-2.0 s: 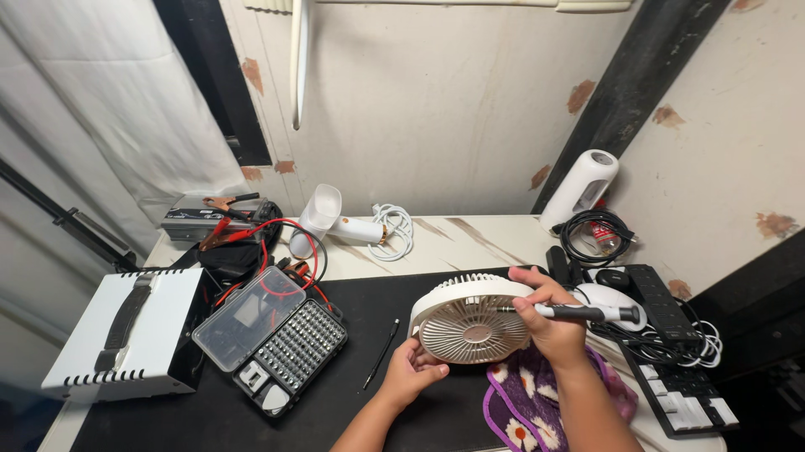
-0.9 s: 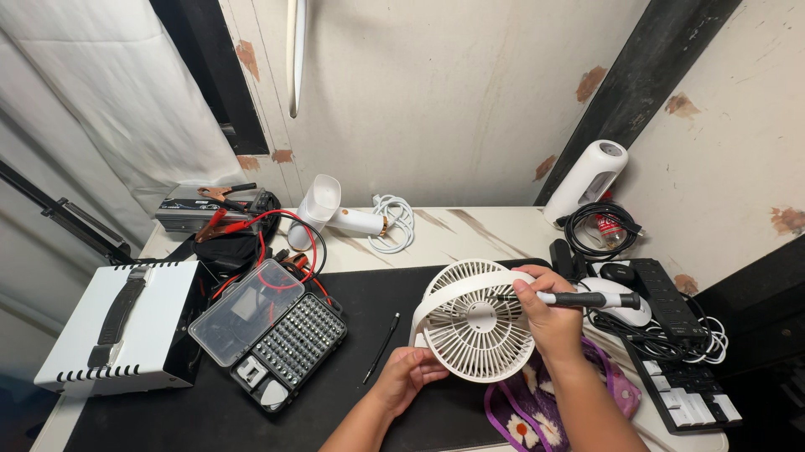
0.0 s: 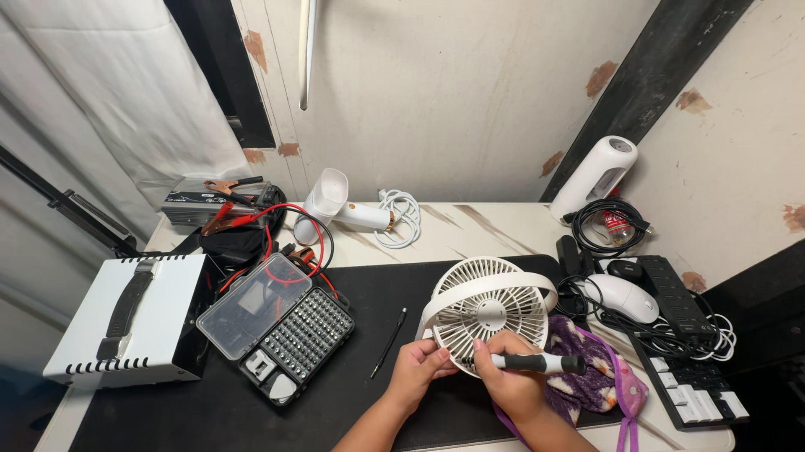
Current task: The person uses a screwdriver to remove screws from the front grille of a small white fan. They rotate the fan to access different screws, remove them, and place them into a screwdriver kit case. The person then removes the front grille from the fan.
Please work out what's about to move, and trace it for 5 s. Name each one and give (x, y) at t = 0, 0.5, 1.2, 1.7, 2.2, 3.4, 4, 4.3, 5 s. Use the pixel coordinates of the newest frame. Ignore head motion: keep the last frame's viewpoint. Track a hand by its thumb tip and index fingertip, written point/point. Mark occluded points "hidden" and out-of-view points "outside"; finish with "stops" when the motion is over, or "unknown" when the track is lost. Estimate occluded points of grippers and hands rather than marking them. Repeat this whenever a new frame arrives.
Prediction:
black and white screwdriver: (531, 363) (532, 390) (562, 422) (567, 388) (585, 388) (657, 372) (608, 375) stops
left hand: (444, 349)/(456, 349) (445, 349)/(454, 349) (441, 345)/(451, 346) (461, 367)/(451, 334) (465, 366)/(453, 338) (458, 366)/(449, 337) (465, 373)/(423, 339) (486, 378)/(490, 361) (487, 366)/(500, 348)
right hand: (474, 342)/(486, 359) (470, 370)/(487, 374) (502, 387)/(523, 394) (506, 386)/(521, 377) (519, 378)/(538, 381) (583, 348)/(602, 349) (556, 343)/(570, 340) stops

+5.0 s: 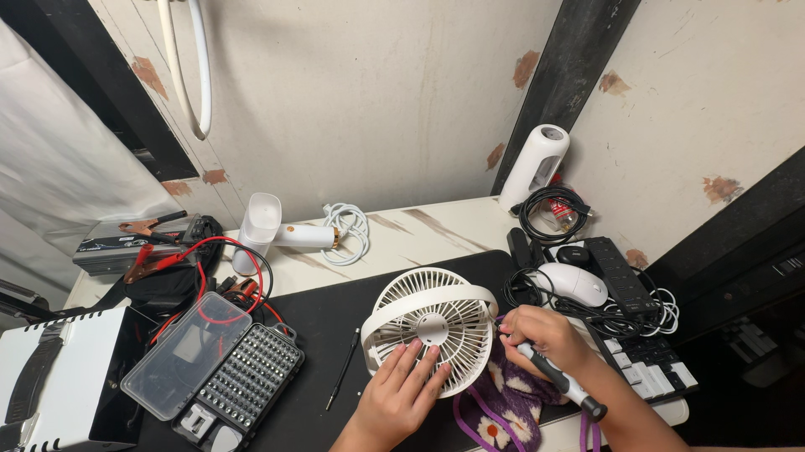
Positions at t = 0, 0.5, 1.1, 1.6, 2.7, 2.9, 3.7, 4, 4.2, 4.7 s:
black and white screwdriver: (555, 377) (550, 398) (560, 347) (574, 392) (444, 350) (442, 353) (444, 395) (452, 404) (452, 406) (455, 383)
left hand: (435, 384)/(444, 363) (430, 384)/(441, 363) (429, 386)/(439, 365) (429, 406)/(421, 379) (392, 368)/(395, 347) (391, 368)/(395, 347) (374, 354)/(397, 352) stops
right hand: (506, 345)/(517, 339) (504, 361)/(518, 358) (502, 344)/(522, 342) (505, 375)/(520, 374) (393, 348)/(401, 341) (393, 349)/(402, 344) (396, 377)/(406, 371) (401, 388)/(415, 382) (402, 394)/(414, 387) (405, 385)/(413, 376)

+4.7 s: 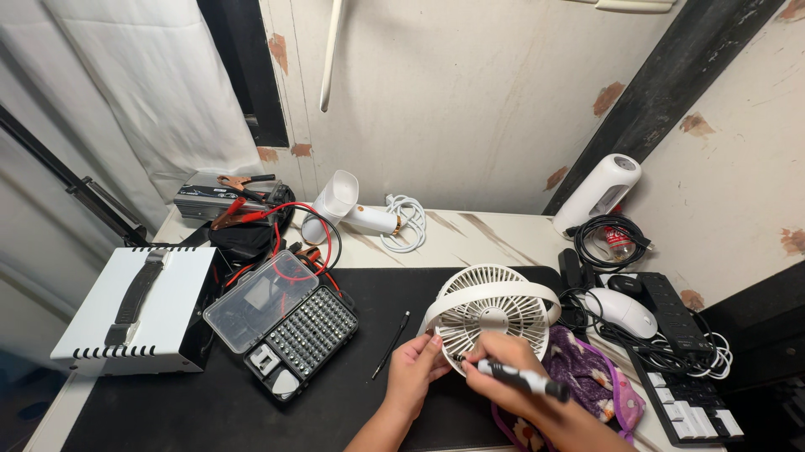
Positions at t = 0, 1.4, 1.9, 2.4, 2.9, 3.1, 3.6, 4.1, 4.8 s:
black and white screwdriver: (516, 377) (591, 410) (492, 382) (470, 362) (554, 370) (524, 347) (504, 347) (494, 340) (458, 309)
left hand: (436, 337)/(450, 341) (452, 361)/(452, 335) (451, 364)/(453, 340) (455, 364)/(453, 340) (415, 345)/(414, 337) (403, 302)/(416, 292) (448, 288)/(459, 279) (444, 287)/(457, 291) (441, 282)/(456, 284)
right hand: (466, 369)/(475, 363) (534, 389)/(538, 379) (491, 359)/(488, 330) (469, 360)/(471, 305) (515, 351)/(494, 339) (472, 325)/(478, 327) (464, 327)/(469, 325) (454, 330)/(456, 320) (434, 319)/(440, 302)

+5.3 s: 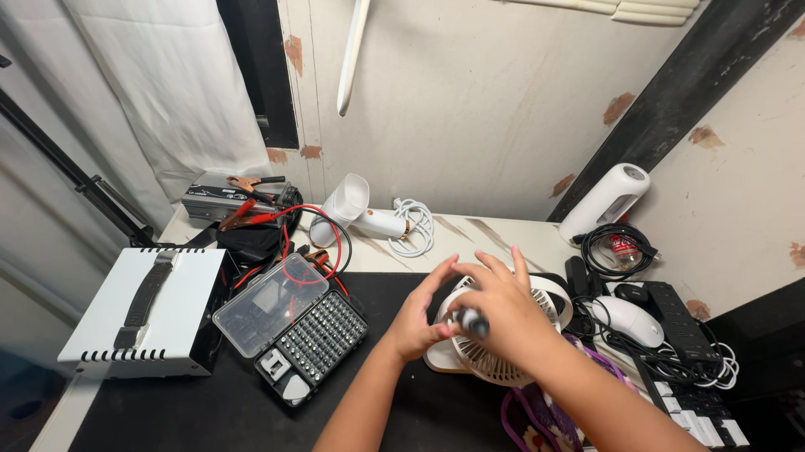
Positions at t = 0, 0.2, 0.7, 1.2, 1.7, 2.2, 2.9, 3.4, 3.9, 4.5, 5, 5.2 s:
small white fan: (501, 326) (509, 332) (530, 334) (534, 325) (514, 333) (516, 333) (514, 335) (511, 335) (509, 335) (505, 328) (508, 338) (505, 339)
black and white screwdriver: (468, 320) (471, 308) (445, 303) (426, 304) (416, 312) (426, 321) (444, 331) (427, 328) (442, 320) (558, 332) (654, 342) (622, 323)
left hand: (441, 332)/(449, 257) (455, 358)/(436, 244) (467, 298)/(464, 294) (445, 303)/(436, 300) (417, 304)/(413, 304) (443, 316)/(432, 317) (462, 322)/(449, 321) (445, 313)/(431, 314) (458, 302)/(447, 303) (556, 416)/(546, 385) (491, 335)/(466, 253) (492, 326)/(477, 275)
right hand: (450, 331)/(454, 312) (451, 331)/(455, 312) (480, 325)/(482, 277) (498, 306)/(505, 278) (484, 365)/(489, 336) (486, 366)/(488, 333) (483, 368)/(484, 328) (484, 368)/(485, 330) (481, 368)/(482, 329) (512, 396)/(494, 376) (614, 325)/(623, 311) (581, 311)/(586, 297)

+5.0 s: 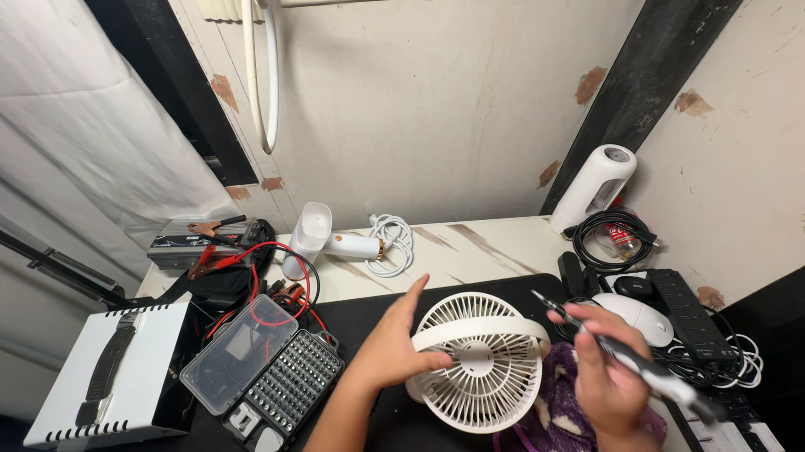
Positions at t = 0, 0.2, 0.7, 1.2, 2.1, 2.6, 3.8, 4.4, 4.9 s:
black and white screwdriver: (625, 355) (595, 333) (579, 320) (573, 420) (530, 411) (521, 420) (526, 420) (579, 409) (519, 423)
left hand: (452, 365)/(424, 274) (456, 352)/(442, 294) (455, 344)/(450, 306) (457, 349)/(452, 321) (455, 348)/(454, 316) (456, 354)/(454, 326) (454, 365)/(453, 339) stops
right hand: (582, 340)/(589, 323) (550, 323)/(555, 307) (532, 315)/(545, 303) (551, 407)/(578, 406) (504, 400)/(525, 400) (502, 395)/(516, 410) (498, 388)/(511, 404) (513, 372)/(535, 377) (495, 393)/(510, 396)

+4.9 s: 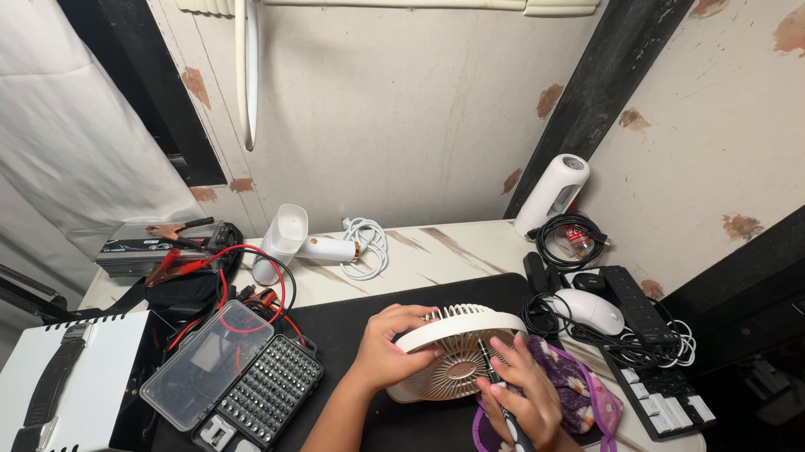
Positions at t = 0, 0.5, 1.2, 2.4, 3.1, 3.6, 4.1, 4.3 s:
black and white screwdriver: (504, 408) (550, 400) (549, 411) (565, 368) (507, 428) (550, 392) (563, 341) (566, 322)
left hand: (438, 354)/(436, 331) (438, 357)/(437, 333) (437, 355)/(438, 330) (439, 351)/(437, 329) (445, 336)/(450, 304) stops
right hand: (480, 382)/(496, 383) (501, 369)/(516, 370) (490, 373)/(508, 370) (499, 353)/(517, 346) (471, 378)/(490, 377) (493, 365)/(510, 357) (502, 341)/(513, 334) (505, 333)/(514, 327)

